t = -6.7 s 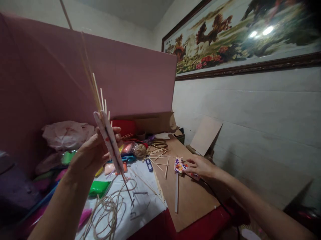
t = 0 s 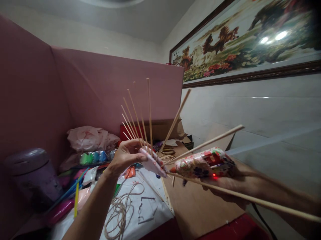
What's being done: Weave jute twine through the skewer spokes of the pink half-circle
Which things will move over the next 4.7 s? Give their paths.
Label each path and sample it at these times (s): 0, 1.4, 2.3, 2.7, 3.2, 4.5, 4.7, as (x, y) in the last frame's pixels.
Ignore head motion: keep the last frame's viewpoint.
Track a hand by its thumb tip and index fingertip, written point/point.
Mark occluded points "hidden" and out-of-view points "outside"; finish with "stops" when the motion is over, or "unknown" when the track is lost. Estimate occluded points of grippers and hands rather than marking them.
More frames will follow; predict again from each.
pink half-circle with skewer spokes: (152, 161) (147, 157) (149, 157) (149, 157) (149, 157) stops
floral hot glue gun: hidden (193, 141) (188, 141) (186, 142) (187, 142) (183, 149) (184, 148)
left hand: (148, 158)/(150, 147) (144, 139)/(149, 141) (146, 142)/(150, 146) (146, 142)/(149, 144) (147, 140)/(150, 145) stops

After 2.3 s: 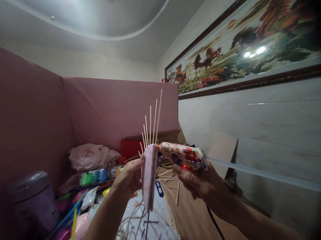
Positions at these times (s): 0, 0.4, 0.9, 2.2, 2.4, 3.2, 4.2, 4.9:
pink half-circle with skewer spokes: (149, 174) (149, 175) (150, 174) (150, 171) (150, 172) (149, 175) (149, 180) (138, 163)
floral hot glue gun: (184, 157) (182, 157) (182, 158) (180, 165) (180, 164) (180, 161) (187, 163) (186, 186)
left hand: (145, 158)/(150, 162) (145, 158)/(149, 161) (146, 157)/(150, 162) (147, 155)/(150, 158) (146, 155)/(150, 159) (146, 156)/(151, 160) (152, 161)/(152, 165) (140, 156)/(146, 154)
right hand: (176, 169)/(173, 174) (176, 169)/(171, 173) (174, 169)/(171, 174) (173, 176)/(165, 168) unknown

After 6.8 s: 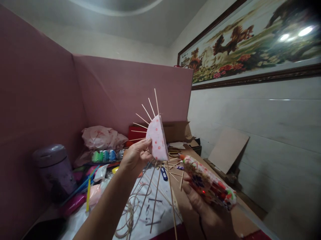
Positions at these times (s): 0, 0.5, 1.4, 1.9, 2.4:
pink half-circle with skewer spokes: (157, 139) (174, 151) (194, 143) (176, 149) (163, 147)
floral hot glue gun: (207, 183) (208, 169) (217, 154) (204, 155) (192, 156)
left hand: (152, 140)/(153, 139) (171, 151)/(169, 149) unknown
right hand: (185, 185)/(183, 179) (182, 165)/(182, 163) (201, 151)/(201, 150) unknown

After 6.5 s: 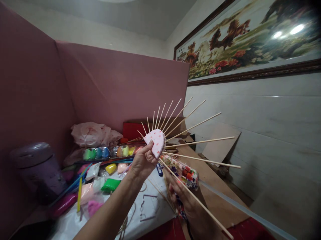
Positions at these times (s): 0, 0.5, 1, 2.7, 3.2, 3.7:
floral hot glue gun: hidden hidden (180, 170) (193, 191) (190, 189) (187, 187)
left hand: (154, 143)/(158, 139) (154, 143)/(158, 141) (153, 144)/(156, 142) (155, 144)/(156, 142) (161, 147)/(161, 146) (159, 148)/(160, 151)

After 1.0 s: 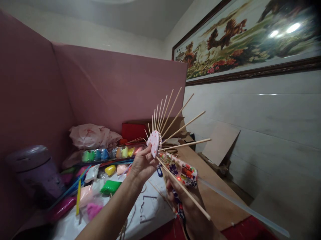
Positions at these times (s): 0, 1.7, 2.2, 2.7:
floral hot glue gun: (180, 171) (193, 191) (190, 189) (186, 187)
left hand: (152, 144)/(155, 143) (154, 144)/(155, 143) (160, 147)/(160, 147) (158, 148)/(159, 152)
right hand: (171, 179)/(167, 188) (175, 195)/(174, 198) unknown

